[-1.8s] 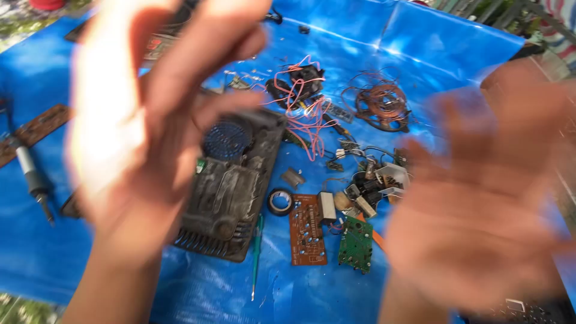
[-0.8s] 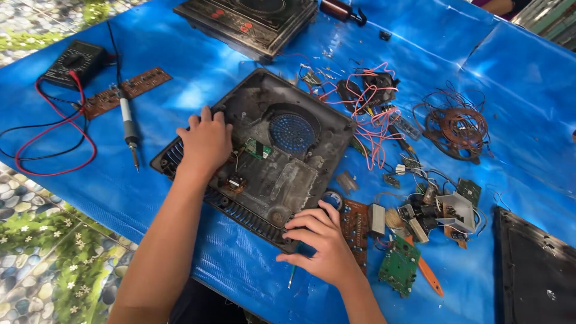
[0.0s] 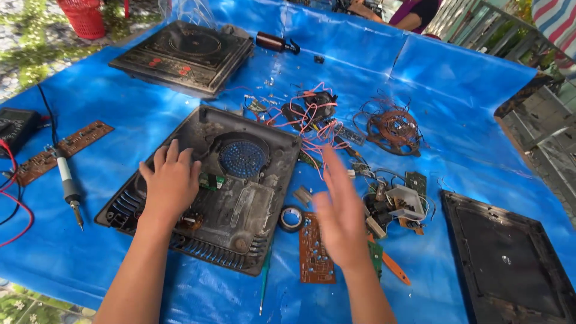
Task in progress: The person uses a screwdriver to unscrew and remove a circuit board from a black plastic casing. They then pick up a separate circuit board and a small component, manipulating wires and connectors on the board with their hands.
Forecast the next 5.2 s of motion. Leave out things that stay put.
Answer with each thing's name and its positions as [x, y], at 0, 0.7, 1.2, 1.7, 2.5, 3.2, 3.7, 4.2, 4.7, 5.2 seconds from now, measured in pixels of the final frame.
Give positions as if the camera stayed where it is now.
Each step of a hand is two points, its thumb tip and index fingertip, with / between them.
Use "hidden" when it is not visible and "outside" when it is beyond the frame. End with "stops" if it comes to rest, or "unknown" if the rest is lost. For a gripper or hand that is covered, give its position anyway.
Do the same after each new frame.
black plastic casing with round vent: [212, 189] [206, 183] [206, 183] [206, 183] [206, 183] [206, 183] [206, 183] [206, 183] [217, 186] [230, 185]
teal screwdriver: [266, 274] [266, 274] [275, 250] [270, 221] [278, 224] [254, 211] [226, 219] [272, 207] [282, 248] [299, 249]
left hand: [197, 166]/[190, 152] [203, 182]/[208, 169] [204, 185]/[210, 167] [217, 192]/[213, 169] [202, 184]/[200, 188] [196, 218]/[187, 210] [197, 218]/[187, 212] [196, 211]/[181, 191] [119, 210]/[130, 190] [136, 210]/[143, 191]
right hand: [316, 197]/[319, 157] [272, 248]/[282, 262] [278, 261]/[289, 268] [273, 240]/[278, 246] [275, 218]/[261, 213] [254, 217]/[257, 208] [237, 221]/[237, 217] [286, 211]/[285, 210] [268, 245]/[283, 264] [283, 242]/[294, 261]

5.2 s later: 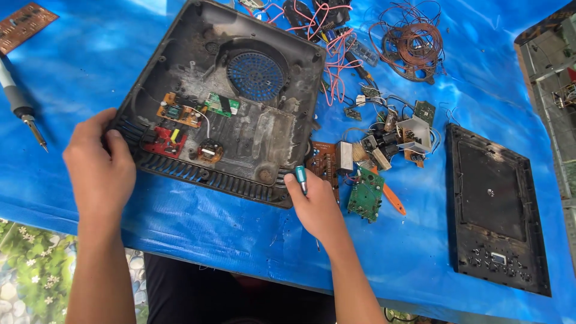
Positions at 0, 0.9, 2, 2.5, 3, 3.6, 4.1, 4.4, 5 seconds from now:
black plastic casing with round vent: [223, 108] [201, 114] [219, 131] [230, 136] [235, 136] [237, 139] [233, 143] stops
teal screwdriver: [303, 184] [347, 107] [334, 179] [344, 170] [346, 112] [348, 136] [263, 154] [223, 152] [200, 154]
black electrical tape roll: [308, 149] [338, 113] [350, 111] stops
brown circuit board with heatsink: [324, 167] [324, 167] [330, 168] [334, 185] stops
large green circuit board: [366, 193] [366, 193] [378, 183] [371, 197] stops
left hand: [105, 134]/[110, 110] [84, 143]/[86, 120] [93, 152]/[103, 132] [108, 172]/[118, 147] [114, 173]/[122, 153] [119, 174]/[125, 151] [159, 168]/[166, 159] [191, 186]/[163, 160] [191, 189]/[168, 169]
right hand: [285, 176]/[296, 196] [328, 124]/[344, 103] [317, 189]/[333, 168] [325, 169]/[324, 168] [338, 118]/[346, 119] [348, 112]/[331, 137] [272, 153]/[267, 148] [226, 157]/[222, 150] [201, 158]/[199, 152]

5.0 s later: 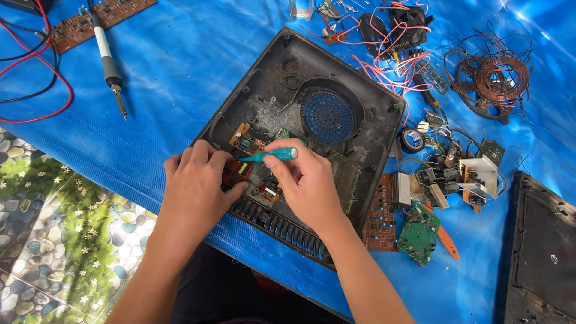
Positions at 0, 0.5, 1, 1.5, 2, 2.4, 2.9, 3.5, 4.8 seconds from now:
teal screwdriver: [267, 157] [269, 160] [268, 165] [271, 165] [268, 166] [280, 174] [348, 167] [300, 141] [274, 150]
right hand: [268, 160]/[266, 154] [272, 160]/[268, 151] [269, 169]/[267, 159] [269, 170]/[264, 159] [268, 173]/[262, 159] [282, 169]/[279, 165] [343, 141]/[346, 162] [291, 151]/[298, 138] [267, 158]/[266, 145]

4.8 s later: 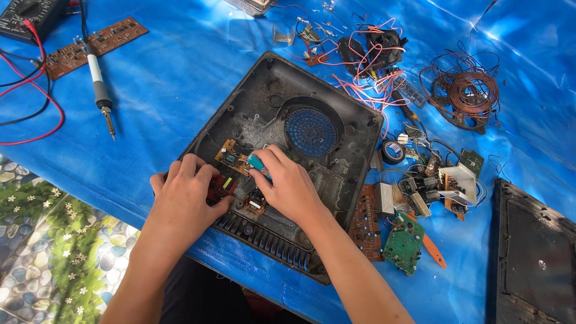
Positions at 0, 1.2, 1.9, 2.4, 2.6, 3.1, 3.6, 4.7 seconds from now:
teal screwdriver: [258, 165] [256, 167] [246, 179] [239, 181] stops
right hand: [252, 172]/[251, 160] [253, 167]/[250, 161] [249, 176]/[240, 172] [247, 178]/[237, 173] stops

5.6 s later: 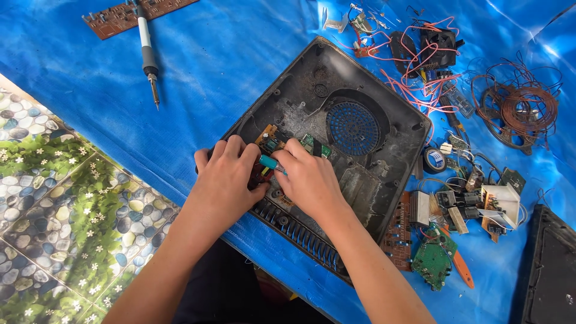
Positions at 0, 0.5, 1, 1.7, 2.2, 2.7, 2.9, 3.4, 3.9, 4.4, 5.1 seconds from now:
teal screwdriver: [272, 164] [274, 163] [275, 163] [276, 163] [278, 162] [283, 162] [296, 156] [295, 168] [304, 161] [313, 157] [304, 159]
small red circuit board: [259, 174] [259, 174] [259, 174] [259, 174] [259, 174] [259, 174] [262, 164] [270, 166] [277, 169] [277, 162] [280, 168]
left hand: [260, 189]/[255, 158] [262, 188]/[257, 162] [263, 188]/[257, 164] [263, 188]/[258, 164] [262, 188]/[259, 164] [262, 186]/[259, 148] [266, 181]/[263, 134] [271, 180]/[275, 133] [274, 180]/[284, 139] [273, 176]/[285, 134] [276, 183]/[290, 142]
right hand: [279, 164]/[276, 159] [280, 162]/[278, 160] [278, 161]/[278, 158] [280, 159]/[279, 158] [281, 161]/[280, 159] [286, 166]/[285, 160] [294, 163]/[297, 157] [293, 171]/[293, 161] [287, 158]/[293, 163] [292, 159]/[296, 162] [286, 160]/[300, 170]

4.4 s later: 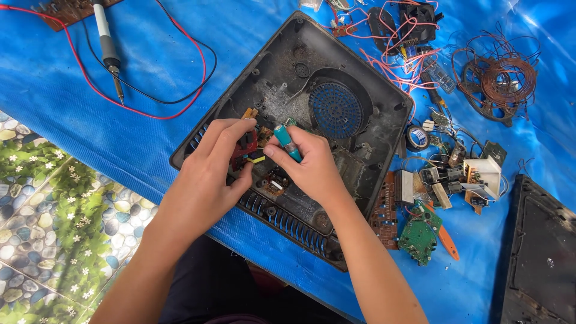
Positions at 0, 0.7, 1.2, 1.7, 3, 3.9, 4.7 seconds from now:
teal screwdriver: [287, 144] [278, 146] [278, 145] [277, 144] [427, 161] [486, 280] [486, 280]
small red circuit board: [248, 151] [251, 158] [250, 157] [247, 158] [236, 159] [247, 164] [247, 164]
left hand: [247, 167]/[255, 121] [251, 174]/[260, 129] [253, 171]/[254, 138] [252, 168]/[245, 141] [245, 174]/[223, 146] outside/[382, 301] outside/[418, 278]
right hand: [267, 147]/[272, 151] [260, 148]/[277, 158] [262, 146]/[280, 160] [259, 147]/[269, 156] [425, 155]/[404, 147] [446, 239]/[450, 223] [446, 232]/[448, 242]

